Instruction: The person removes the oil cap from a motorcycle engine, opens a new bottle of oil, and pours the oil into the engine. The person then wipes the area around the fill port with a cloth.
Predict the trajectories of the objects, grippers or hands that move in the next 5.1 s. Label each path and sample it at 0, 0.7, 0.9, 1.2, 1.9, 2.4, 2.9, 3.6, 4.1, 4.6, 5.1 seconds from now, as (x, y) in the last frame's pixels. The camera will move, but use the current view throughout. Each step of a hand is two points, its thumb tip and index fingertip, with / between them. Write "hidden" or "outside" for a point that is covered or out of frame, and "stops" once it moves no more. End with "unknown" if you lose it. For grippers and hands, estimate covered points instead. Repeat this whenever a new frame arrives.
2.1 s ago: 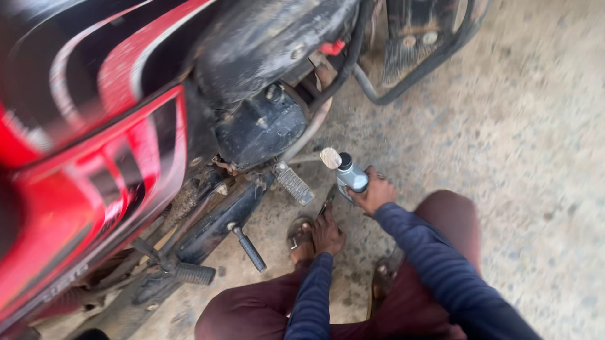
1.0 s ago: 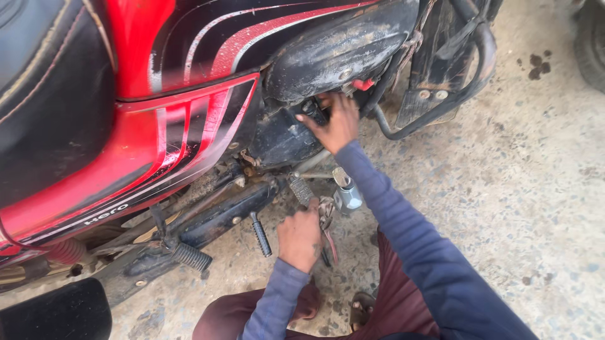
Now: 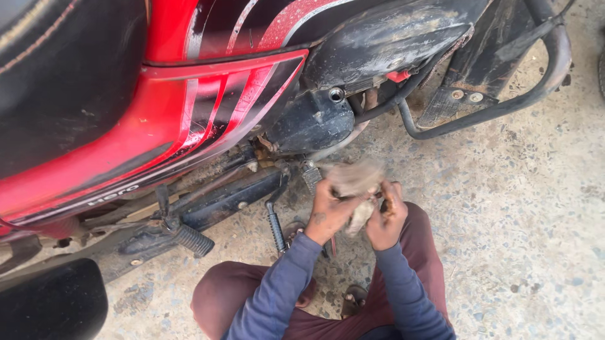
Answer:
engine oil cap with dipstick: (383, 201) (395, 212) (368, 167) (318, 110) (297, 112) stops
dirty beige rag: (355, 189) (274, 178) (268, 173) (279, 179) (370, 96) (347, 98) (363, 100) (380, 98) (348, 102) (355, 92) (350, 101)
left hand: (369, 197)/(360, 175) (271, 166)/(259, 161) (285, 168)/(280, 163) (304, 175)/(281, 170) (355, 203)/(337, 185) (361, 214)/(346, 196) (356, 226)/(344, 200) (360, 242)/(352, 216) (359, 244)/(351, 221) (354, 236)/(347, 210) (352, 234)/(344, 208)
right hand: (371, 196)/(376, 183) (392, 214)/(399, 203) (363, 177)/(375, 162) (311, 115)/(323, 101) (368, 101)/(382, 92) (356, 112)/(341, 97) (361, 109)/(363, 89) (339, 95)/(336, 90) (354, 116)/(335, 95) (362, 107)/(345, 94) (346, 127)/(345, 108)

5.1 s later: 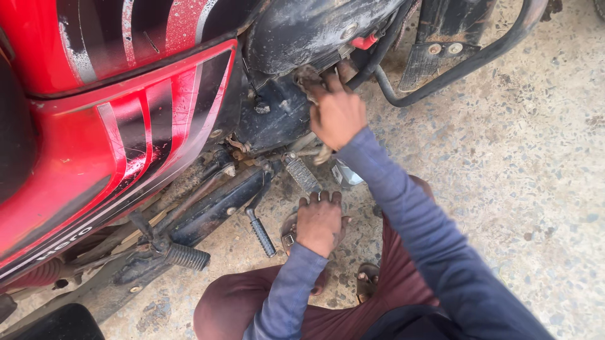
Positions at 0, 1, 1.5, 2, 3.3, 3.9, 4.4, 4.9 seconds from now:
grey oil bottle: (347, 176) (354, 170) (376, 176) (352, 256) (352, 250) (364, 237) (378, 232) (377, 227)
black bottle cap: hidden hidden (393, 143) (349, 214) hidden hidden (373, 195) (368, 195)
dirty beige rag: (312, 83) outside outside (372, 339) (372, 339) (372, 339) (362, 335) (264, 330)
left hand: (347, 219)/(335, 194) (368, 270)/(363, 255) outside/(387, 329) (373, 195)/(372, 193) (359, 189)/(340, 198) (365, 186)/(348, 196) (357, 331)/(349, 326) outside/(228, 296)
right hand: (318, 110)/(313, 90) (336, 170)/(361, 153) (389, 170)/(386, 160) (362, 224)/(341, 217) (346, 250)/(337, 219) (348, 245)/(354, 204) (383, 232)/(373, 195) (377, 227)/(374, 195)

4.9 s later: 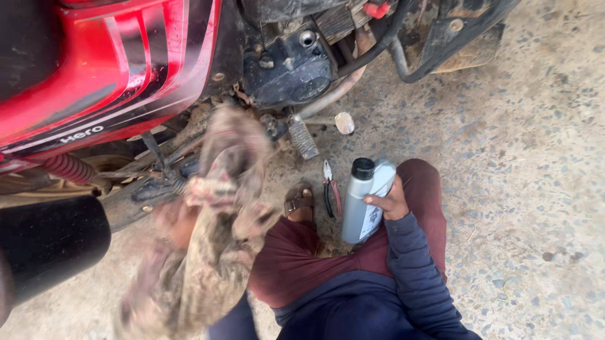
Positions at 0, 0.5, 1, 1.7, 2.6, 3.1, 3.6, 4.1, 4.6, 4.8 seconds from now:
grey oil bottle: (366, 201) (361, 204) (363, 228) (384, 285) (370, 207) (369, 175) (396, 172) (386, 164) (371, 161) (365, 168)
black bottle cap: (363, 168) (352, 175) (352, 212) hidden (358, 180) (319, 151) (288, 95) (335, 157) hidden hidden
dirty beige rag: (210, 231) (280, 234) (301, 220) (346, 256) (297, 313) stops
foil bottle seal: hidden hidden hidden hidden hidden (347, 165) (386, 155) (373, 146) (359, 151) (353, 164)
left hand: (194, 241)/(196, 207) (280, 224)/(288, 199) (297, 238)/(305, 208) (353, 253)/(344, 253) (348, 199)/(359, 150) (339, 137)/(324, 130) (297, 97)/(288, 82) (345, 159)/(337, 145) (346, 204)/(347, 202) (350, 215)/(353, 212)
right hand: (365, 200)/(369, 171) (357, 204)/(362, 175) (365, 239)/(356, 198) (360, 281)/(392, 262) (367, 219)/(369, 178) (357, 192)/(374, 155) (383, 183)/(406, 151) (371, 173)/(402, 147) (355, 167)/(381, 149) (353, 176)/(372, 155)

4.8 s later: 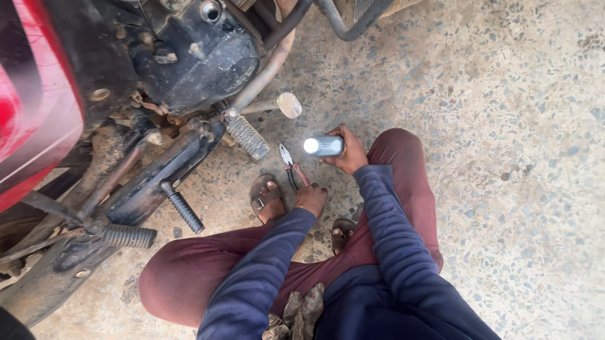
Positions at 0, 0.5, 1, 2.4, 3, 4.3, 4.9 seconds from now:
dirty beige rag: (298, 314) (298, 314) (298, 314) (352, 149) (360, 144) (339, 146) (339, 146)
left hand: (322, 196)/(324, 192) (328, 201)/(335, 191) (336, 191)/(333, 179) (333, 150)/(331, 127) (336, 150)/(329, 126) (334, 157)/(324, 128) (334, 155)/(324, 127)
right hand: (315, 159)/(328, 130) (330, 157)/(340, 124) (336, 158)/(341, 130) (362, 144)/(367, 121) (367, 127)/(371, 114) (312, 145)/(309, 132) (311, 144)/(309, 130)

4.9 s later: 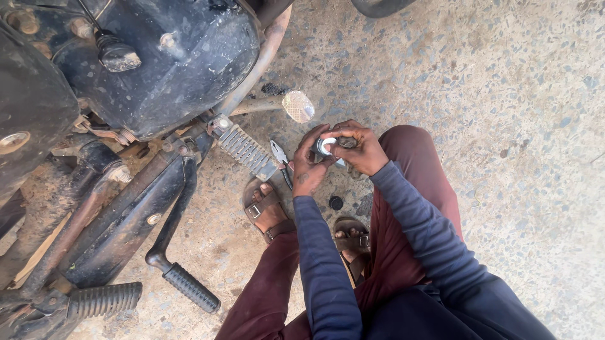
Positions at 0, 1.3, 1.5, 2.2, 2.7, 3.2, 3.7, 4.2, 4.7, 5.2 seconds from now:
dirty beige rag: (347, 144) (341, 152) (338, 152) hidden hidden hidden hidden (349, 164) (350, 164) (369, 143)
foil bottle seal: (327, 145) (325, 145) (325, 145) (322, 145) (326, 144) (326, 144) (329, 145) (331, 146) (347, 132) (363, 118)
right hand: (320, 148)/(316, 130) (324, 147)/(325, 129) (323, 147)/(326, 129) (323, 140)/(330, 128) (328, 156)/(333, 142) (329, 152)/(329, 138) (340, 152)/(330, 137) (325, 146)/(324, 141) (329, 119)/(326, 121) (363, 103)/(368, 102)

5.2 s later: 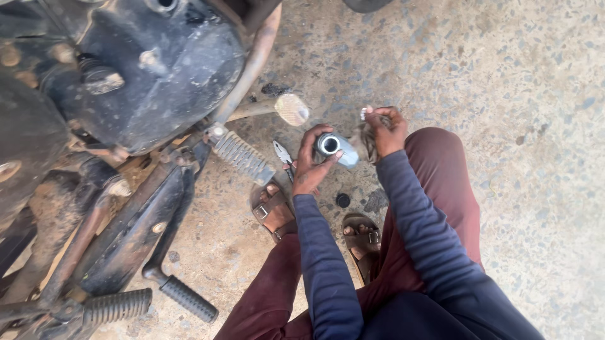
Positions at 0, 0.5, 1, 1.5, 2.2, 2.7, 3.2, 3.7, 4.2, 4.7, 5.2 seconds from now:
grey oil bottle: (337, 149) (342, 146) (342, 149) (359, 143) (390, 88) (340, 20) (308, 15) (302, 20) stops
dirty beige rag: (372, 140) (364, 163) hidden hidden (355, 172) stops
foil bottle seal: (364, 114) hidden hidden hidden (353, 150) stops
left hand: (347, 153)/(332, 126) (349, 124)/(336, 121) (347, 130)/(335, 124) (360, 124)/(349, 118) (413, 59)/(348, 54) (367, 74)/outside (336, 64)/outside (335, 66)/(247, 8) (327, 62)/(242, 3) (322, 63)/(250, 4) (322, 63)/(253, 3)
right hand: (362, 99)/(367, 98) (345, 175)/(352, 126) (336, 157)/(347, 127) (351, 156)/(365, 120) (351, 111)/(376, 67) (319, 69)/(340, 27) (308, 64)/(341, 16) (306, 64)/(346, 8) (300, 60)/outside (304, 53)/outside (313, 49)/outside

